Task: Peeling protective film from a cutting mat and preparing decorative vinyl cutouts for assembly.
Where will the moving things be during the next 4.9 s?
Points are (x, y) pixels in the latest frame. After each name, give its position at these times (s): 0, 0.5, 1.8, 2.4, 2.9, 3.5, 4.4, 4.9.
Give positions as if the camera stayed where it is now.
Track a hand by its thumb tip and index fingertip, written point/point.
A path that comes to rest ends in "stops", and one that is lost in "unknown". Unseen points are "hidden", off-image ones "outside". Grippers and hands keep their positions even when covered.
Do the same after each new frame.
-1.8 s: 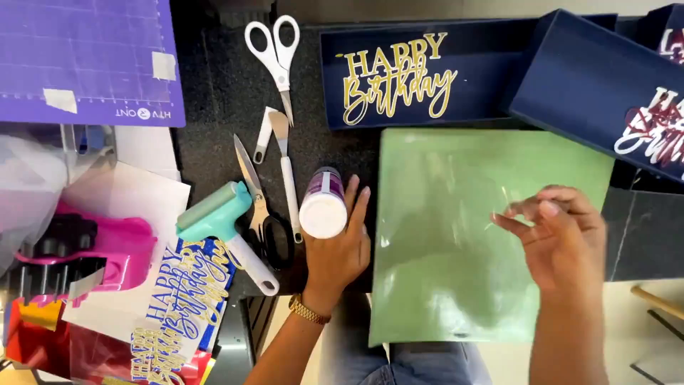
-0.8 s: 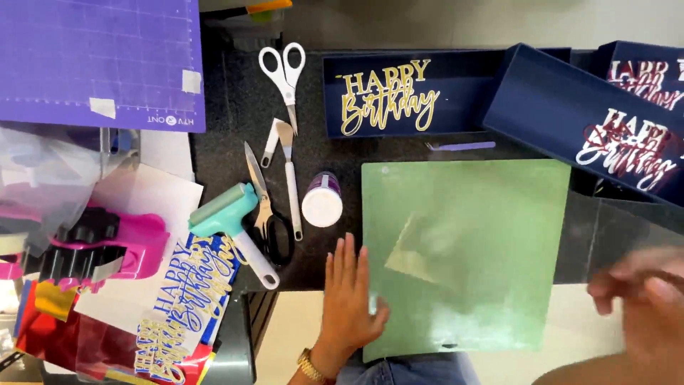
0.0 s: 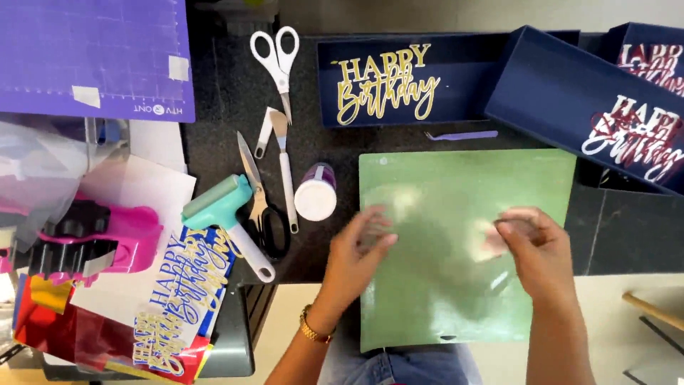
clear protective film: (444, 235) (428, 223) (344, 310) outside outside outside (457, 310) (434, 226)
left hand: (392, 238)/(386, 211) (368, 222)/(366, 205) (253, 359)/(247, 333) outside outside outside/(426, 367) (417, 307)/(435, 297) (375, 236)/(368, 214)
right hand: (501, 225)/(502, 218) (488, 218)/(493, 213) (434, 303)/(422, 278) (449, 353)/(457, 337) outside outside (462, 308)/(470, 292) (405, 183)/(401, 173)

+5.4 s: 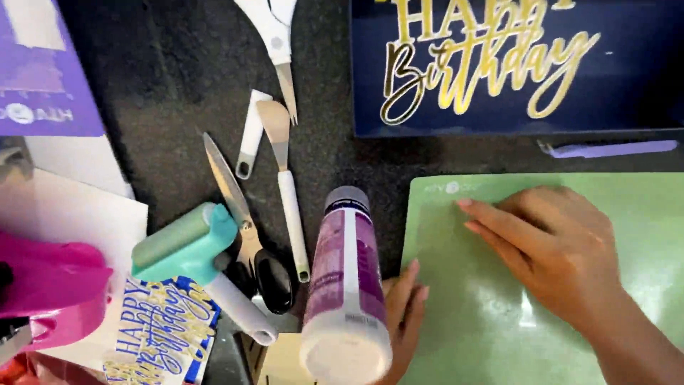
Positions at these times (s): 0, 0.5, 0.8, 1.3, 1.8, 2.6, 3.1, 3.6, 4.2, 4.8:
clear protective film: (524, 283) (513, 281) (514, 281) (513, 283) (514, 284) (520, 268) (529, 267) stops
left hand: (423, 297)/(418, 263) (423, 294)/(415, 261) (422, 294)/(413, 261) (423, 296)/(414, 259) (424, 299)/(414, 262) (452, 267)/(442, 217) (450, 267)/(436, 213) (450, 270)/(438, 215) (496, 302)/(452, 218) (531, 302)/(519, 252)
right hand: (472, 220)/(465, 205) (478, 229)/(458, 193) (478, 224)/(459, 195) (476, 223)/(458, 196) (475, 226)/(455, 198) (479, 215)/(447, 207) (519, 219)/(459, 198) (454, 272)/(466, 214) (518, 259)/(557, 197) (527, 253)/(524, 215)

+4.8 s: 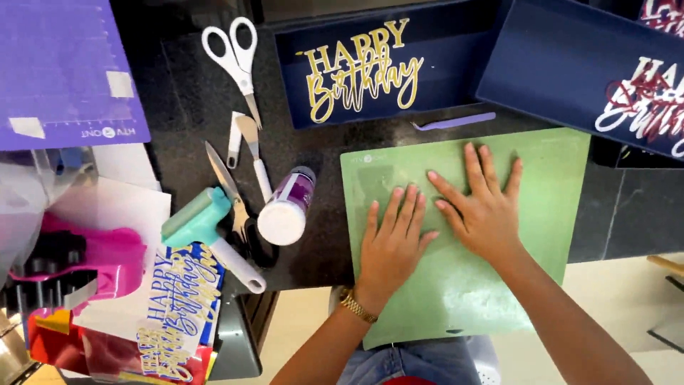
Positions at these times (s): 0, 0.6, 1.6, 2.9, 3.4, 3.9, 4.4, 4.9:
green cutting mat: (462, 240) (462, 240) (517, 269) outside outside outside outside hidden
purple cutting mat: (59, 70) (59, 70) (59, 70) outside outside outside hidden hidden
clear protective film: (440, 209) (440, 209) (497, 216) hidden hidden hidden hidden hidden
piece of masking tape: (27, 127) (27, 127) (27, 127) outside (4, 325) outside outside outside
piece of masking tape: (120, 84) (120, 84) (120, 84) (37, 138) (60, 310) outside outside outside
left hand: (438, 230)/(424, 197) (430, 231)/(431, 198) (348, 250)/(346, 229) outside unknown
right hand: (436, 200)/(428, 174) (539, 207)/(540, 193) (584, 304)/(588, 282) outside outside outside unknown

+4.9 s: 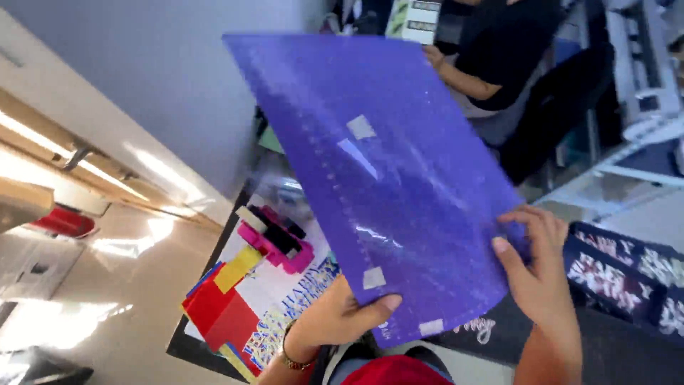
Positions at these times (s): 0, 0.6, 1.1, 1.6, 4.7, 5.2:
purple cutting mat: (390, 176) outside outside outside outside hidden
clear acetate sheet: (422, 230) outside outside outside hidden hidden
piece of masking tape: (373, 278) outside outside outside hidden hidden
piece of masking tape: (431, 327) outside hidden hidden hidden hidden
piece of masking tape: (360, 127) outside outside outside hidden hidden
left hand: (396, 295)/(374, 310) outside outside outside outside unknown
right hand: (497, 239)/(499, 221) outside outside outside unknown

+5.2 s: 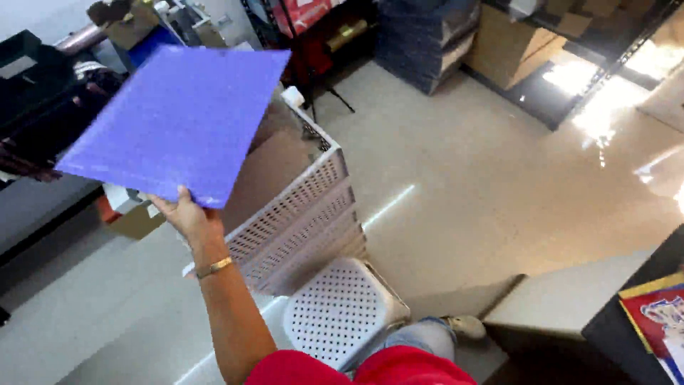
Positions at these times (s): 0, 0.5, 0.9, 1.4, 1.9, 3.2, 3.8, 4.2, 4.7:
left hand: (179, 182)/(143, 186) (521, 183)/(512, 154) outside outside outside outside outside outside outside

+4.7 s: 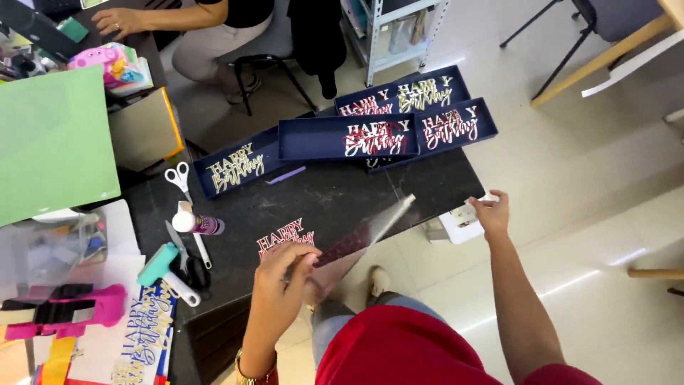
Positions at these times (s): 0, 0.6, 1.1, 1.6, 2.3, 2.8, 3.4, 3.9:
clear acetate sheet: (358, 246) (386, 243) (397, 248) (329, 238) (350, 193) (362, 210) (320, 196) (339, 241)
left hand: (310, 257)/(320, 258) (335, 244)/(345, 249) (346, 241)/(357, 246) (296, 247)/(307, 247) (300, 233)/(309, 232) (305, 227)/(311, 225) (273, 241)/(280, 236) (315, 253)/(313, 240)
right hand: (470, 198)/(490, 192) (473, 199)/(449, 200) (466, 214)/(466, 216) (526, 174)/(536, 164) (440, 226)/(413, 220) (440, 241)/(444, 246) (497, 187)/(508, 183) (467, 187)/(485, 185)

